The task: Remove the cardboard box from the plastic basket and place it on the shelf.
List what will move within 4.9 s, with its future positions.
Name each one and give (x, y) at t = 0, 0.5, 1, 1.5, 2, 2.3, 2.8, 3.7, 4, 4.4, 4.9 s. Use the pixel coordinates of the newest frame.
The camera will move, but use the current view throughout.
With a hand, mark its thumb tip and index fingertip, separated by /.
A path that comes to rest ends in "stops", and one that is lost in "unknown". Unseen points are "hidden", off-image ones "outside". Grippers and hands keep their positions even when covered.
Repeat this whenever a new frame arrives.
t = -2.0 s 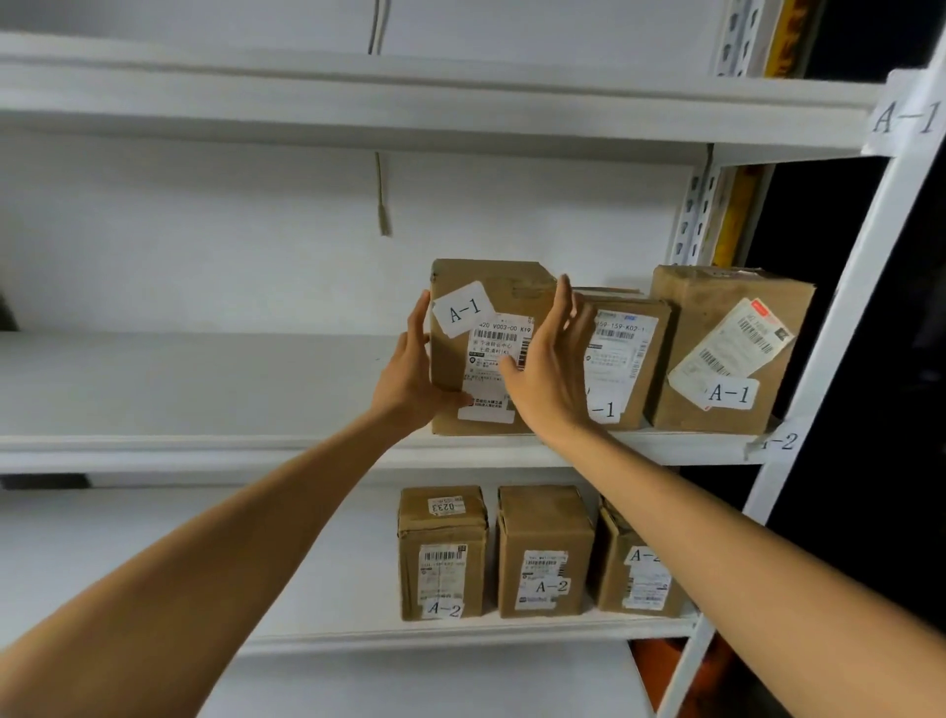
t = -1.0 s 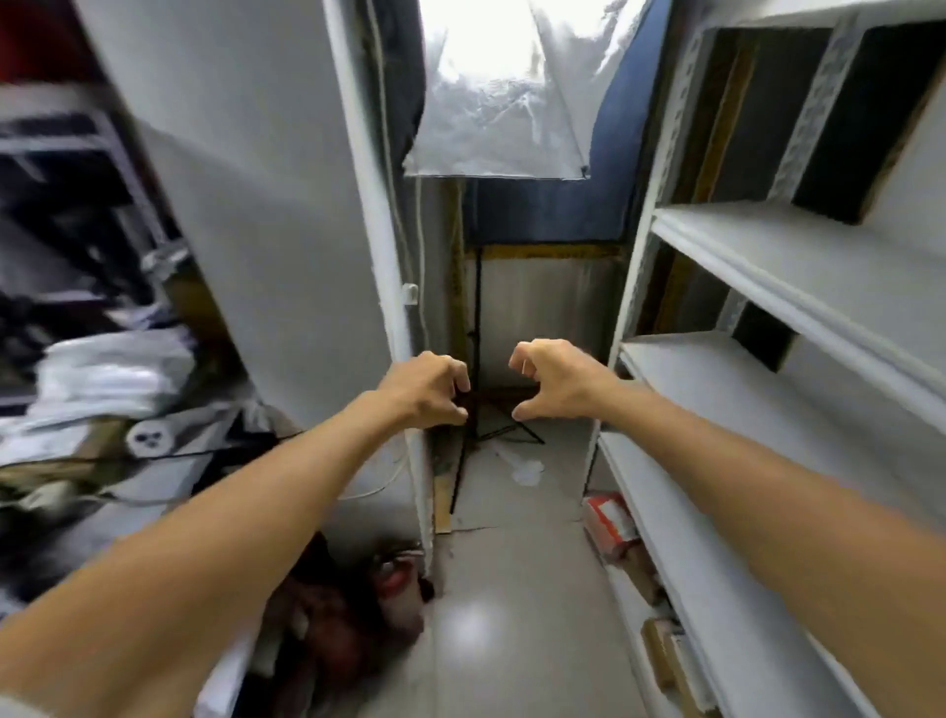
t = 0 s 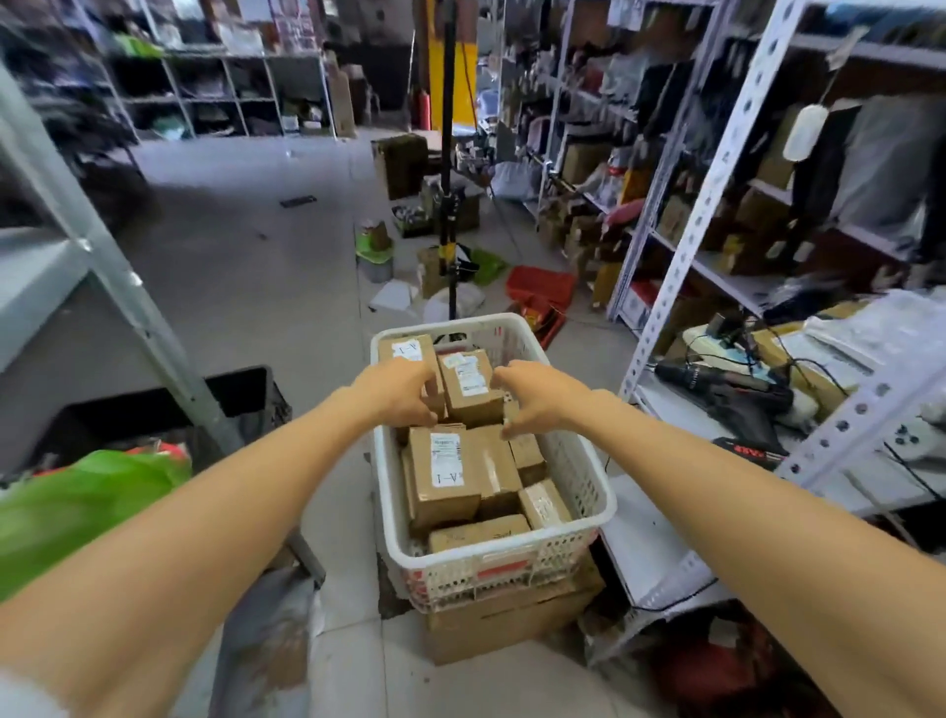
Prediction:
brown cardboard box with A-1 label: (409, 366) (409, 366) (409, 366) (408, 359) (421, 362) (419, 339) (431, 288) (454, 283) (463, 287) (448, 259) (447, 280)
left hand: (440, 416)/(436, 390) (404, 386)/(397, 371) (398, 369)/(389, 354) (401, 370)/(383, 352) (406, 371)/(391, 359) (417, 330)/(391, 332) (427, 290)/(418, 284) (450, 266)/(420, 226) (455, 295)/(436, 243) (444, 268)/(404, 252) (443, 292)/(392, 246)
right hand: (496, 432)/(490, 383) (453, 367)/(444, 334) (439, 352)/(433, 325) (420, 367)/(434, 346) (422, 379)/(442, 364) (421, 346)/(444, 335) (444, 293)/(452, 268) (469, 284)/(447, 264) (476, 264)/(452, 262) (449, 256)/(457, 254) (459, 304)/(472, 255)

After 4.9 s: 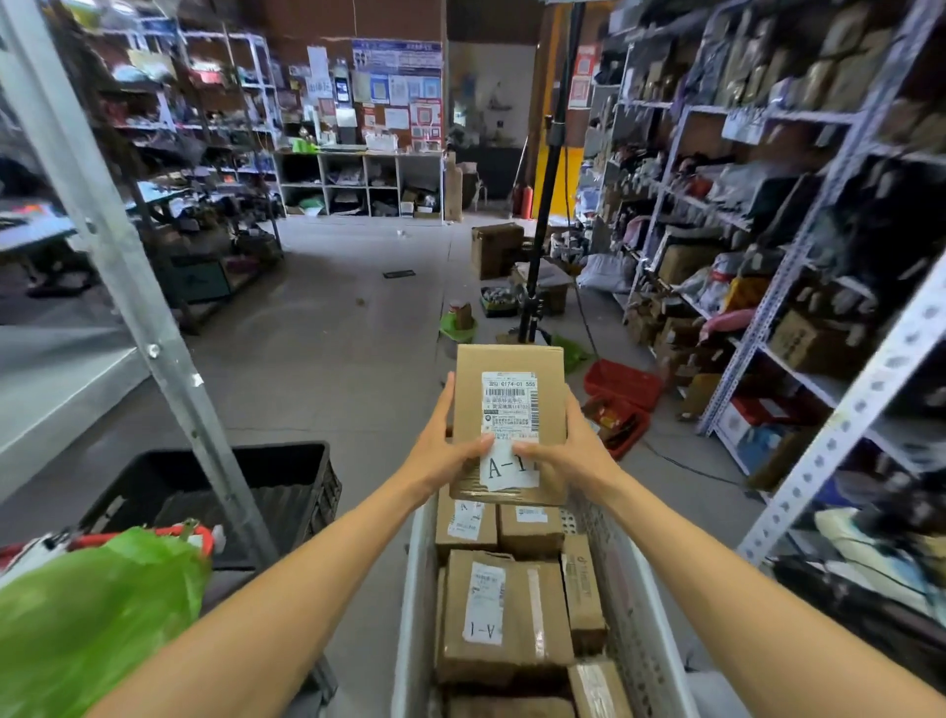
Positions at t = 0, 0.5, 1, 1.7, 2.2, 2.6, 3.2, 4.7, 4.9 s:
brown cardboard box with A-1 label: (508, 423) (594, 598) outside hidden hidden hidden hidden hidden hidden
left hand: (501, 440)/(454, 374) (571, 632)/(524, 501) outside unknown
right hand: (518, 453)/(542, 396) (600, 654)/(661, 547) outside unknown

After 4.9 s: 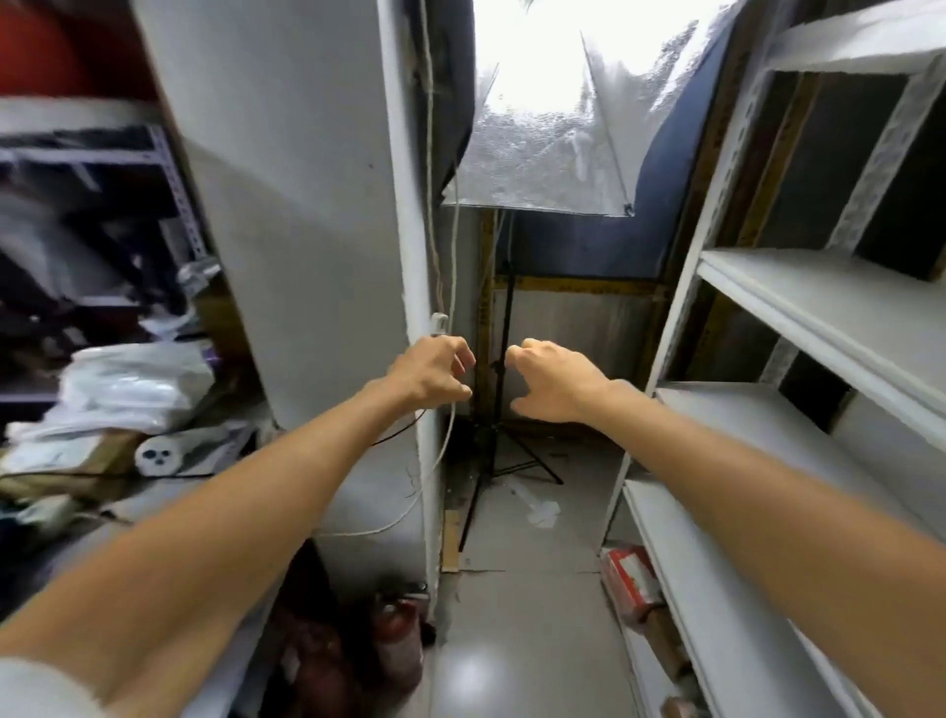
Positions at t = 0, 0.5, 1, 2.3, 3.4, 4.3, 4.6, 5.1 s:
left hand: (472, 395)/(472, 367) outside outside outside outside unknown
right hand: (510, 397)/(508, 362) (83, 659)/(73, 604) outside outside outside outside outside outside

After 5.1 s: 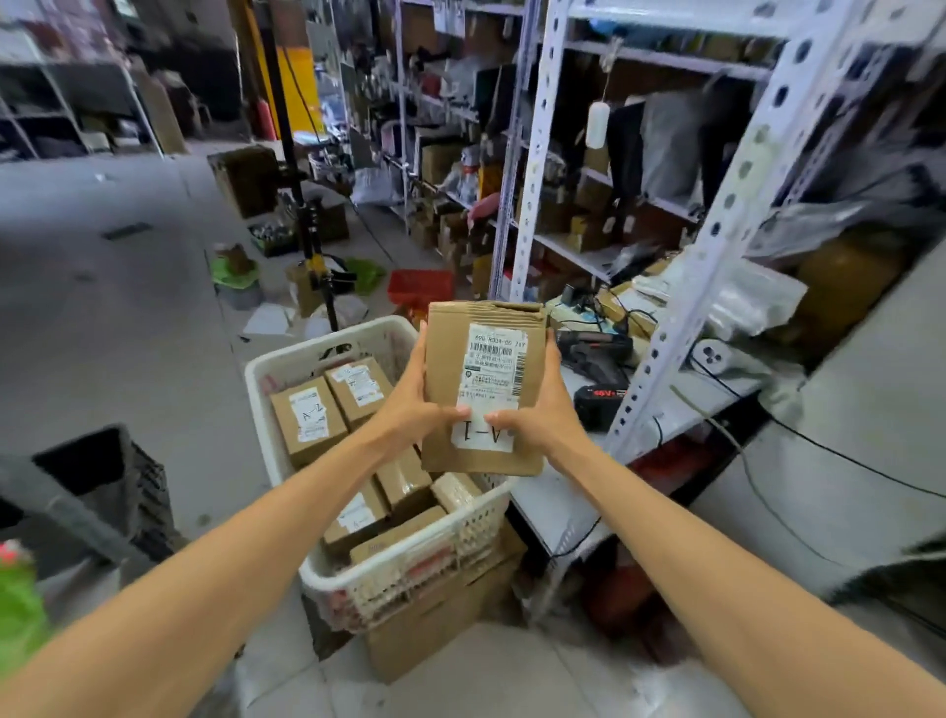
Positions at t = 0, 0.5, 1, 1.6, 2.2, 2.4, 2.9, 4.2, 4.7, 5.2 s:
brown A-1 cardboard box with torn top: (485, 386) (796, 576) outside hidden hidden hidden hidden hidden hidden hidden
left hand: (471, 420)/(430, 324) (757, 590)/(693, 446) outside unknown
right hand: (480, 426)/(541, 333) (790, 587)/(872, 485) outside unknown

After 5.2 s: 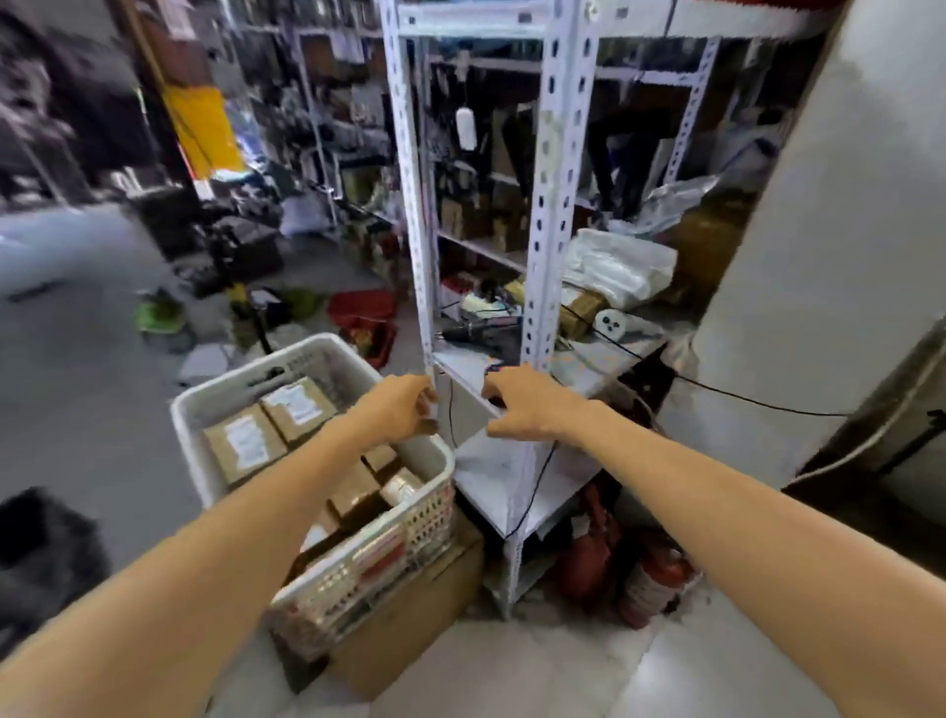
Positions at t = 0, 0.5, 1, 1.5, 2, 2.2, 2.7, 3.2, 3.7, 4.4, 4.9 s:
blue checkered cardboard box: hidden (353, 544) (353, 544) (353, 544) (351, 544) (349, 542) (304, 460) (255, 297) (253, 282) (414, 323) (772, 411)
left hand: (437, 428)/(431, 402) (267, 465)/(261, 445) (266, 425)/(258, 413) (309, 471)/(303, 466) (318, 533)/(317, 529) (318, 532)/(316, 528) (247, 420)/(246, 415) (198, 342)/(190, 334) (204, 348)/(198, 336) (331, 397)/(331, 374) (600, 454)/(592, 432)
right hand: (489, 423)/(497, 397) (337, 431)/(343, 408) (309, 397)/(307, 387) (342, 449)/(339, 439) (360, 549)/(340, 530) (355, 552)/(334, 524) (298, 468)/(293, 433) (265, 295)/(288, 258) (255, 272)/(295, 230) (432, 319)/(475, 247) (802, 415)/(883, 314)

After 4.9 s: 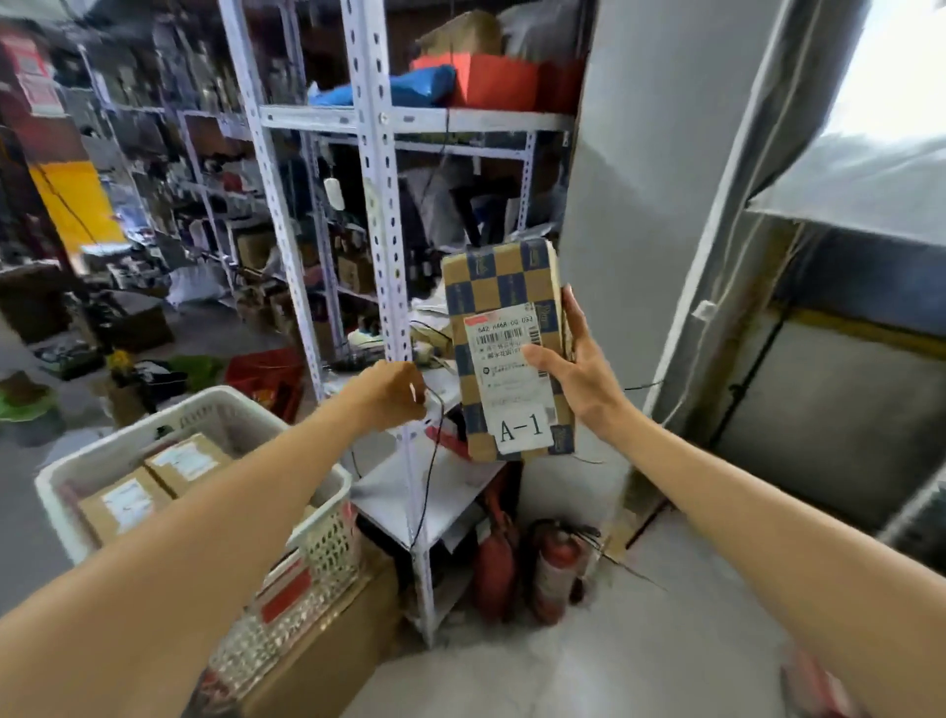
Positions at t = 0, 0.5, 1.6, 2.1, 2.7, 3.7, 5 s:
blue checkered cardboard box: (508, 351) outside outside outside outside outside hidden
left hand: (425, 410)/(422, 398) (801, 418)/(803, 403) outside outside outside outside (266, 454)/(264, 439)
right hand: (524, 350)/(560, 286) outside outside outside outside outside (341, 423)/(341, 403)

